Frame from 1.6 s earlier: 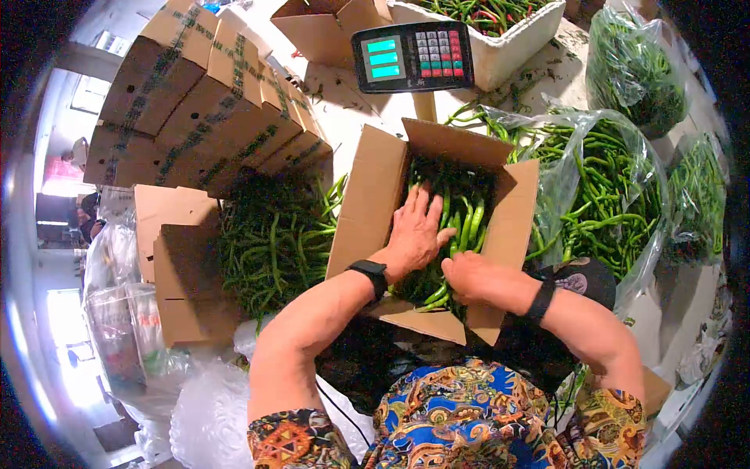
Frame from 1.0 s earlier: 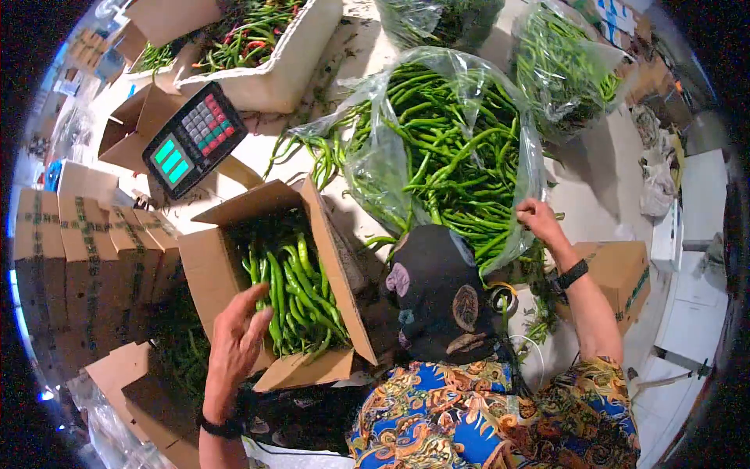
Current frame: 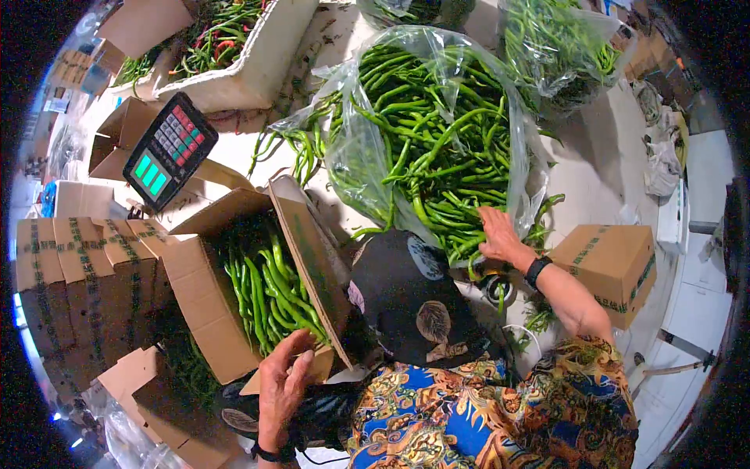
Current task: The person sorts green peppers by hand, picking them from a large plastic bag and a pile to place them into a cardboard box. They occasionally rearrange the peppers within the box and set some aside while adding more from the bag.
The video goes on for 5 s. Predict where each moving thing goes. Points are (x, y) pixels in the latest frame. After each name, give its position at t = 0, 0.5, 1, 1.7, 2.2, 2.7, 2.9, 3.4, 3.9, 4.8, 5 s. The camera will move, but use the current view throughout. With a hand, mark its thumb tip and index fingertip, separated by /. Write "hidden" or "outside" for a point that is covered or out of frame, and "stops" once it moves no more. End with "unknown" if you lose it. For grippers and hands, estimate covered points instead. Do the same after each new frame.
bunch of long green peppers: hidden hidden (396, 122) (391, 126) (425, 126) (520, 106) (543, 95) (354, 317) (300, 300) (307, 325) (303, 307)
long curved green pepper: hidden hidden hidden hidden hidden (471, 162) (482, 168) (359, 365) (302, 331) (210, 347) (200, 347)
arched green pepper: hidden hidden hidden hidden hidden (488, 23) outside (213, 268) (226, 271) (238, 298) (224, 283)
large clear plastic bag of green peppers: (434, 147) (434, 139) (412, 132) stops
left hand: (309, 353)/(306, 338) (313, 351)/(309, 333) (316, 348)/(306, 327) (318, 346)/(306, 325) (317, 345)/(306, 323) (323, 367)/(316, 342) (330, 382)/(325, 356) (213, 429)/(215, 415) (296, 390)/(301, 375) (196, 344)/(207, 330) (195, 356)/(210, 341)
right hand: (484, 235)/(479, 209) (484, 238)/(483, 229) (404, 128)/(390, 89) (401, 135)/(385, 119) (456, 139)/(433, 116) (534, 66)/(517, 47) (565, 45)/(537, 20) (360, 270)/(301, 230) (297, 303)/(282, 257) (309, 343)/(293, 287) (304, 313)/(284, 258)

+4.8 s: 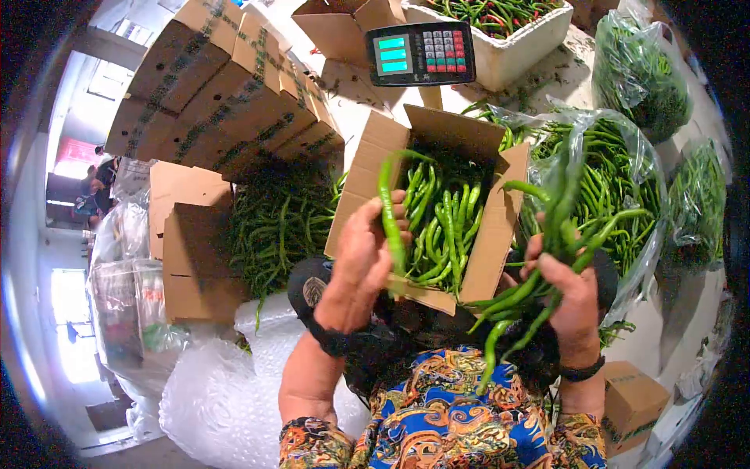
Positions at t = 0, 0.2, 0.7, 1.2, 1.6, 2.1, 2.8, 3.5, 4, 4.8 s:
bunch of long green peppers: (557, 246) (574, 231) (546, 221) (539, 228) (521, 235) (523, 237) (531, 226) (530, 232) (514, 211) (477, 196)
long curved green pepper: (389, 211) (390, 202) (403, 181) stops
arched green pepper: (533, 191) (540, 175) (496, 172) (462, 174) (438, 211) (430, 199) (432, 162) (452, 209) (455, 204) (455, 204)
crooked green pepper: hidden hidden hidden (529, 213) (510, 227) (518, 230) (530, 218) (529, 222) (513, 211) (455, 176)
slender dark green pepper: hidden hidden hidden hidden hidden hidden hidden hidden (493, 231) (458, 229)
left hand: (378, 198)/(399, 196) (380, 204)/(398, 206) (402, 193)/(397, 177) (421, 192)/(428, 203) (420, 208)/(433, 224) (427, 211)/(416, 205) (436, 166)/(419, 167) (454, 198)/(438, 172) (514, 245)/(497, 226) (470, 249)/(467, 217)
right hand: (544, 260)/(542, 220) (583, 233)/(556, 197) (554, 216)/(516, 191) (545, 237)/(503, 209) (521, 230)/(491, 207) (519, 215)/(502, 202) (525, 211)/(512, 199) (522, 213)/(510, 203) (511, 191)/(499, 181) (471, 211)/(457, 202)

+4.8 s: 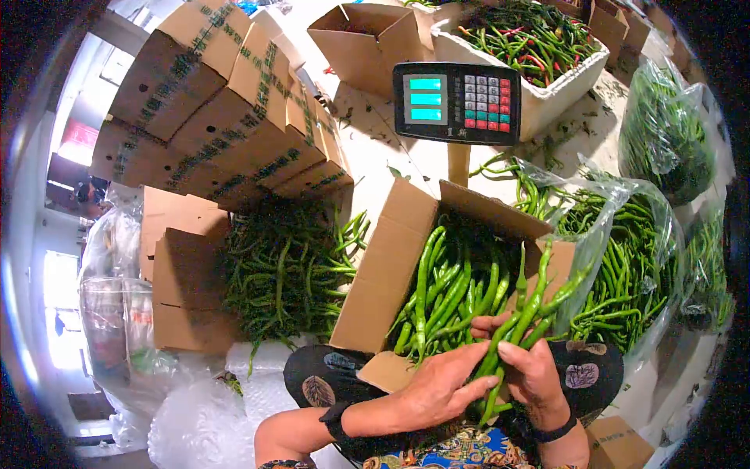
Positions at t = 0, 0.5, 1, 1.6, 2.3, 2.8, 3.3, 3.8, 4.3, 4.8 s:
bunch of long green peppers: (516, 328) (516, 325) (544, 330) (537, 336) (517, 323) (534, 326) (511, 320) (523, 328) (512, 330) (509, 325)
crooked green pepper: (506, 334) (477, 304) (427, 292) (427, 302) (443, 317) (443, 317) hidden hidden hidden hidden
slender dark green pepper: (487, 361) (458, 378) (514, 375) (509, 381) (486, 357) (450, 334) (460, 338) (460, 338) (460, 338) hidden
wavy light green pepper: hidden (528, 311) (550, 321) (544, 328) (521, 320) (536, 314) (507, 312) (460, 324) (472, 339) (472, 339)
wavy dark green pepper: hidden hidden hidden hidden (547, 309) (551, 315) (512, 301) (519, 312) (508, 314) (483, 308)
left hand: (495, 379)/(497, 338) (466, 335)/(470, 322) (419, 299)/(421, 284) (423, 303)/(418, 287) (489, 362)/(486, 338) (452, 318)/(460, 310) (477, 315)/(466, 291) (459, 319)/(467, 306) (465, 310)/(458, 286) (486, 337)/(481, 315)
right hand: (506, 344)/(489, 320) (516, 324)/(508, 313) (545, 320)/(540, 304) (536, 331)/(526, 309) (503, 335)/(500, 298) (537, 329)/(520, 308) (507, 338)/(493, 318) (522, 321)/(506, 308) (511, 328)/(499, 307) (507, 325)/(481, 312)

